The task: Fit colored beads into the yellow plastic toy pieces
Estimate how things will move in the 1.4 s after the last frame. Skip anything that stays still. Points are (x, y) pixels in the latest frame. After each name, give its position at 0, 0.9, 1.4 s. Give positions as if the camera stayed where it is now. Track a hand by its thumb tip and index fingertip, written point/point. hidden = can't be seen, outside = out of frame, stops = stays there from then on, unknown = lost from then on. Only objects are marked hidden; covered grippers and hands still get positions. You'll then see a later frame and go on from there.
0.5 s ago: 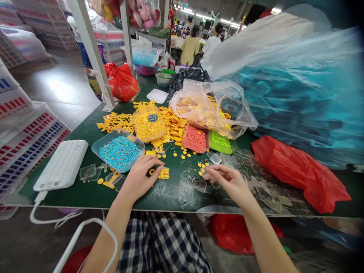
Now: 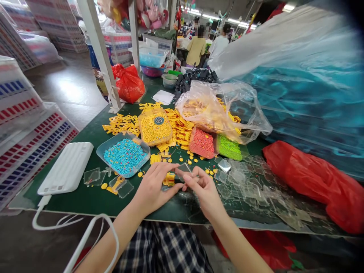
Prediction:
clear square plastic cover: (183, 171) (181, 180) (180, 178)
right hand: (183, 175)/(192, 181) (196, 163)/(192, 172) (184, 173)/(181, 177)

